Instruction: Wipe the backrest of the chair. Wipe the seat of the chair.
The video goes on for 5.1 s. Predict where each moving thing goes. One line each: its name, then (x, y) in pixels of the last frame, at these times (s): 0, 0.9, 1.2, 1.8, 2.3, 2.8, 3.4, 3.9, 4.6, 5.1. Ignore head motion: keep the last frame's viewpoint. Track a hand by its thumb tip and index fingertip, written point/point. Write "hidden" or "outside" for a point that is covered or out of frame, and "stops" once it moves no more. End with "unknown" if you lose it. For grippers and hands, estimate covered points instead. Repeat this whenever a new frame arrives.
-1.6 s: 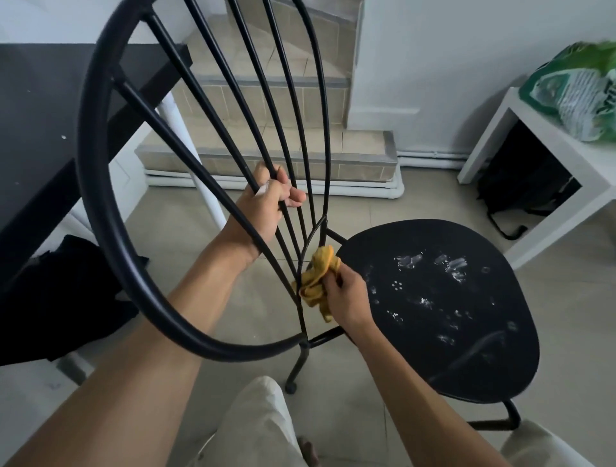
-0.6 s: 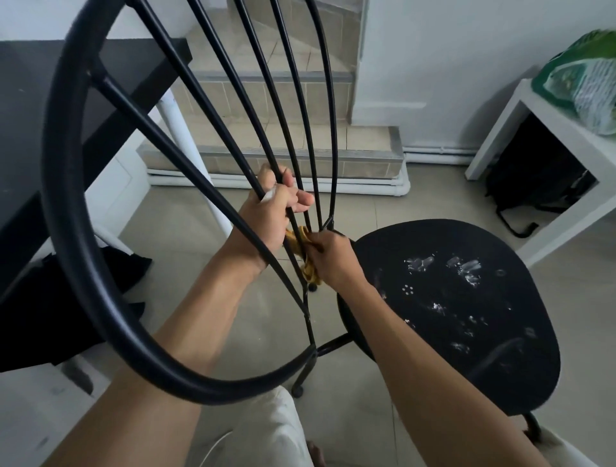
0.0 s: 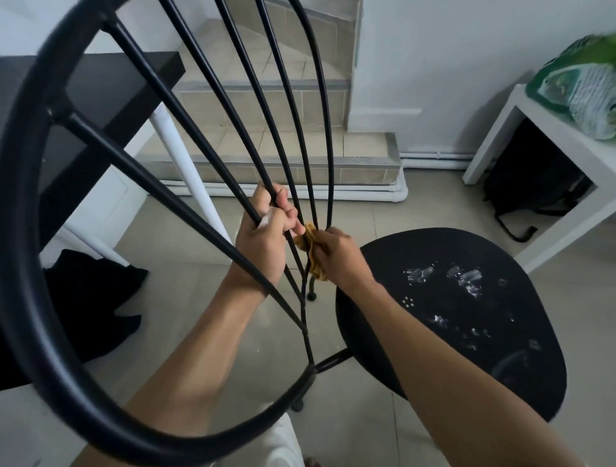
yellow cleaning cloth: (311, 250) (344, 250) (359, 249) (333, 338) (506, 306) (411, 334) (390, 308) (400, 325) (398, 326) (391, 317)
left hand: (288, 216)/(288, 207) (286, 214)/(289, 208) (289, 211)/(290, 206) (290, 202)/(295, 210) (265, 406)/(265, 414) (373, 365)/(359, 315) (368, 369)/(333, 304) (352, 329)/(334, 296) (349, 311)/(333, 293) (357, 317)/(337, 296)
right hand: (313, 246)/(309, 238) (352, 238)/(348, 238) (344, 245)/(343, 236) (345, 347)/(338, 326) (537, 281)/(512, 280) (421, 358)/(409, 332) (364, 326)/(354, 296) (375, 335)/(361, 315) (368, 339)/(356, 307) (362, 322)/(354, 292)

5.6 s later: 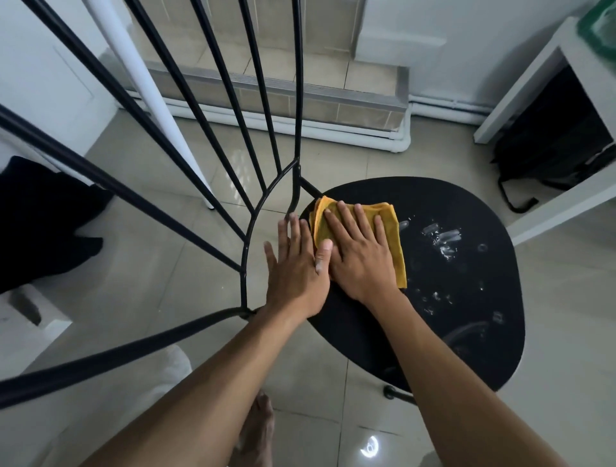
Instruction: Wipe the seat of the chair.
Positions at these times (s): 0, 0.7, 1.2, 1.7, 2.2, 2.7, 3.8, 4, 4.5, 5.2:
yellow cleaning cloth: (359, 242) (336, 264) (343, 270) (371, 324) (372, 214) (419, 206) (490, 312) (468, 342) (427, 308) (431, 202)
left hand: (325, 239)/(302, 215) (264, 202)/(281, 202) (272, 206)/(288, 206) (332, 227)/(323, 201) (342, 247)/(329, 213) (349, 253)/(328, 217) (355, 256)/(329, 215) (351, 255)/(330, 216) stops
right hand: (329, 240)/(331, 208) (299, 262)/(298, 230) (307, 269)/(310, 235) (335, 326)/(331, 288) (346, 208)/(346, 182) (394, 196)/(397, 173) (463, 295)/(477, 263) (441, 325)/(460, 291) (392, 295)/(403, 260) (404, 190)/(414, 166)

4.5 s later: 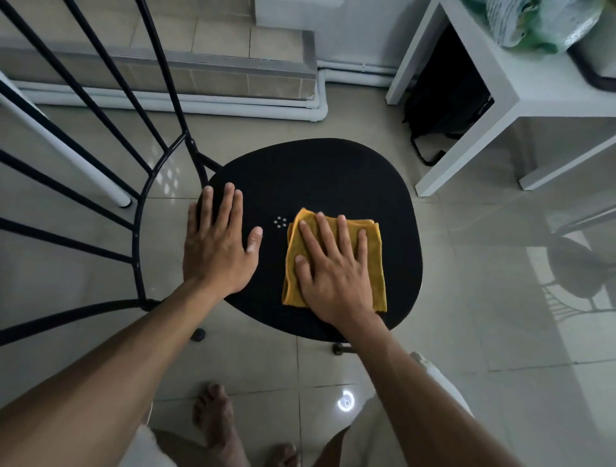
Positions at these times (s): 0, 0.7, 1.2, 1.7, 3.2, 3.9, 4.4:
yellow cleaning cloth: (334, 261) (332, 161) (311, 301) (377, 278) (350, 159) (355, 165) (383, 265)
right hand: (300, 256)/(308, 220) (304, 153)/(312, 128) (276, 301)/(288, 262) (354, 274)/(367, 241) (331, 142)/(347, 138) (340, 149)/(354, 138) (371, 249)/(406, 239)

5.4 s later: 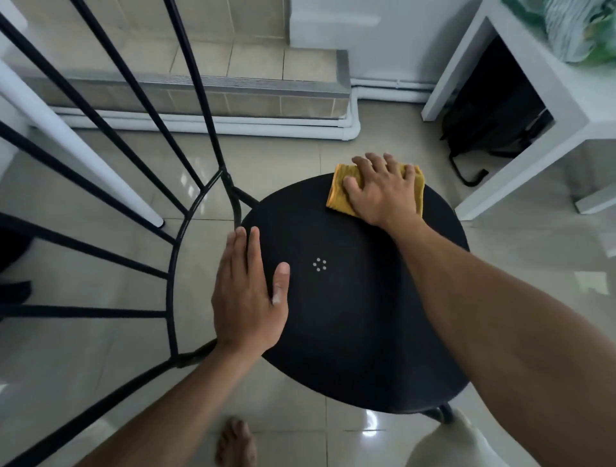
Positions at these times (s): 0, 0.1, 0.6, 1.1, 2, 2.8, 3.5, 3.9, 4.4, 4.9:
yellow cleaning cloth: (376, 191) (377, 192) (410, 304) (437, 319) (395, 194) (430, 353) (280, 263) (310, 199) (289, 284) (434, 370)
left hand: (281, 261)/(252, 229) (284, 261)/(256, 228) (287, 266)/(261, 229) (286, 270)/(261, 232) (288, 267)/(262, 229) (284, 260)/(260, 229) (216, 255)/(219, 229) (236, 268)/(209, 224) (202, 263)/(187, 227) (218, 266)/(221, 223)
right hand: (350, 176)/(358, 158) (351, 176)/(359, 160) (378, 298)/(397, 257) (408, 316)/(430, 274) (376, 177)/(387, 161) (402, 354)/(409, 310) (236, 268)/(237, 229) (281, 184)/(285, 176) (249, 309)/(238, 269) (429, 411)/(400, 366)

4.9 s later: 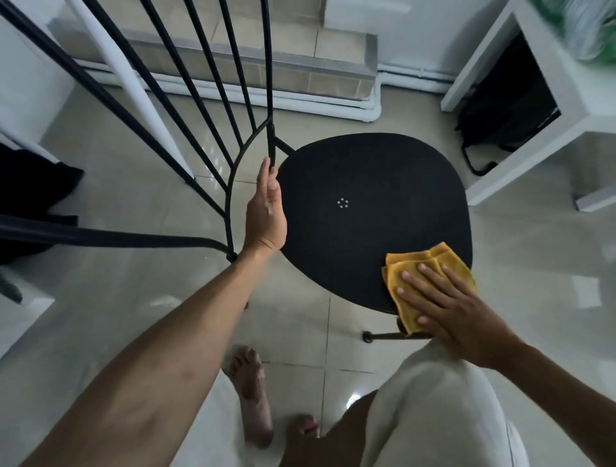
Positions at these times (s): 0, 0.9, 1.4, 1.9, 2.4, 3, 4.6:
yellow cleaning cloth: (426, 285) (314, 193) (344, 146) (433, 172) (434, 281) (429, 313) (407, 338)
left hand: (274, 176)/(269, 156) (276, 175)/(268, 164) (297, 193)/(282, 171) (295, 197)/(284, 175) (307, 204)/(302, 183) (419, 268)/(421, 235) (417, 268)/(417, 234)
right hand: (419, 314)/(400, 283) (278, 204)/(276, 172) (319, 135)/(317, 124) (436, 170)/(450, 151) (433, 282)/(470, 278) (418, 319)/(413, 317) (386, 337)/(384, 331)

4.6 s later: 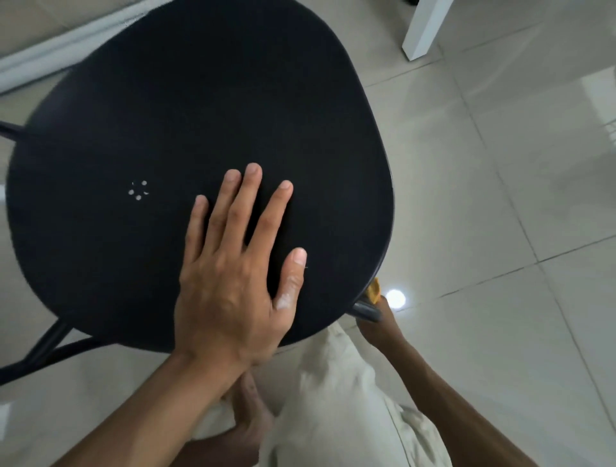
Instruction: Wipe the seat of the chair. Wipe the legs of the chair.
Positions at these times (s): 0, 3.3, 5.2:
yellow cleaning cloth: (372, 291) outside (166, 325)
left hand: (292, 247)/(276, 184) (49, 419)/(41, 441) outside/(45, 348)
right hand: (348, 299)/(340, 298) outside (152, 341)/(151, 340)

